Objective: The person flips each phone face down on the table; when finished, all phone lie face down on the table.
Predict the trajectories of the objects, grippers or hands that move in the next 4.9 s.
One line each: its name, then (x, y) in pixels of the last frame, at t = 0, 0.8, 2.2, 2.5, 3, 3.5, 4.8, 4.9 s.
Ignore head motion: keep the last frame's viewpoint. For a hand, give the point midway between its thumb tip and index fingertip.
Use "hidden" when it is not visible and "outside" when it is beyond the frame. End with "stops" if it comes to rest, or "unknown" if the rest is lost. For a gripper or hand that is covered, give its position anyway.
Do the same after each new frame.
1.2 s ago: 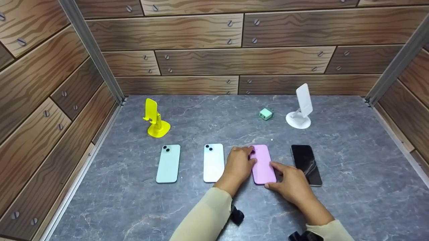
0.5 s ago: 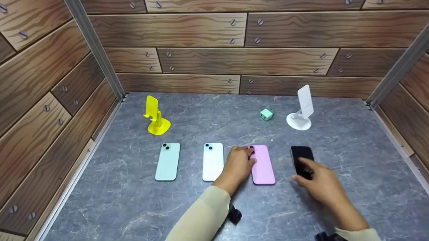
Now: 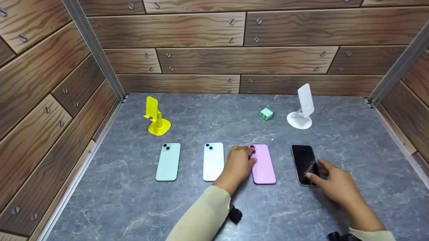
white phone with black screen: (306, 165) (306, 165) (305, 165) (306, 163) (304, 161) (302, 161) (294, 164) (295, 164)
left hand: (260, 155) (275, 157) (306, 178) (305, 178) (305, 177) (300, 170) (289, 148) (289, 147)
right hand: (317, 167) (315, 168) (316, 168) (320, 168) (318, 174) (316, 175) (301, 180) (306, 179)

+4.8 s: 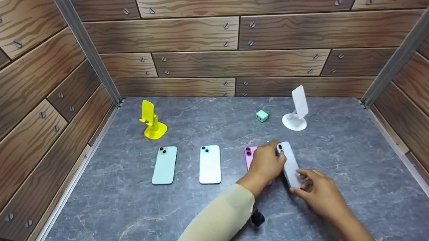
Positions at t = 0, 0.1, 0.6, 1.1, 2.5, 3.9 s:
white phone with black screen: (290, 165) (291, 166) (294, 168) (298, 168) (303, 167) (302, 167)
left hand: (284, 149) (284, 148) (287, 151) (289, 157) (298, 175) (283, 157)
right hand: (297, 181) (302, 180) (306, 182) (309, 181) (316, 180) (307, 178)

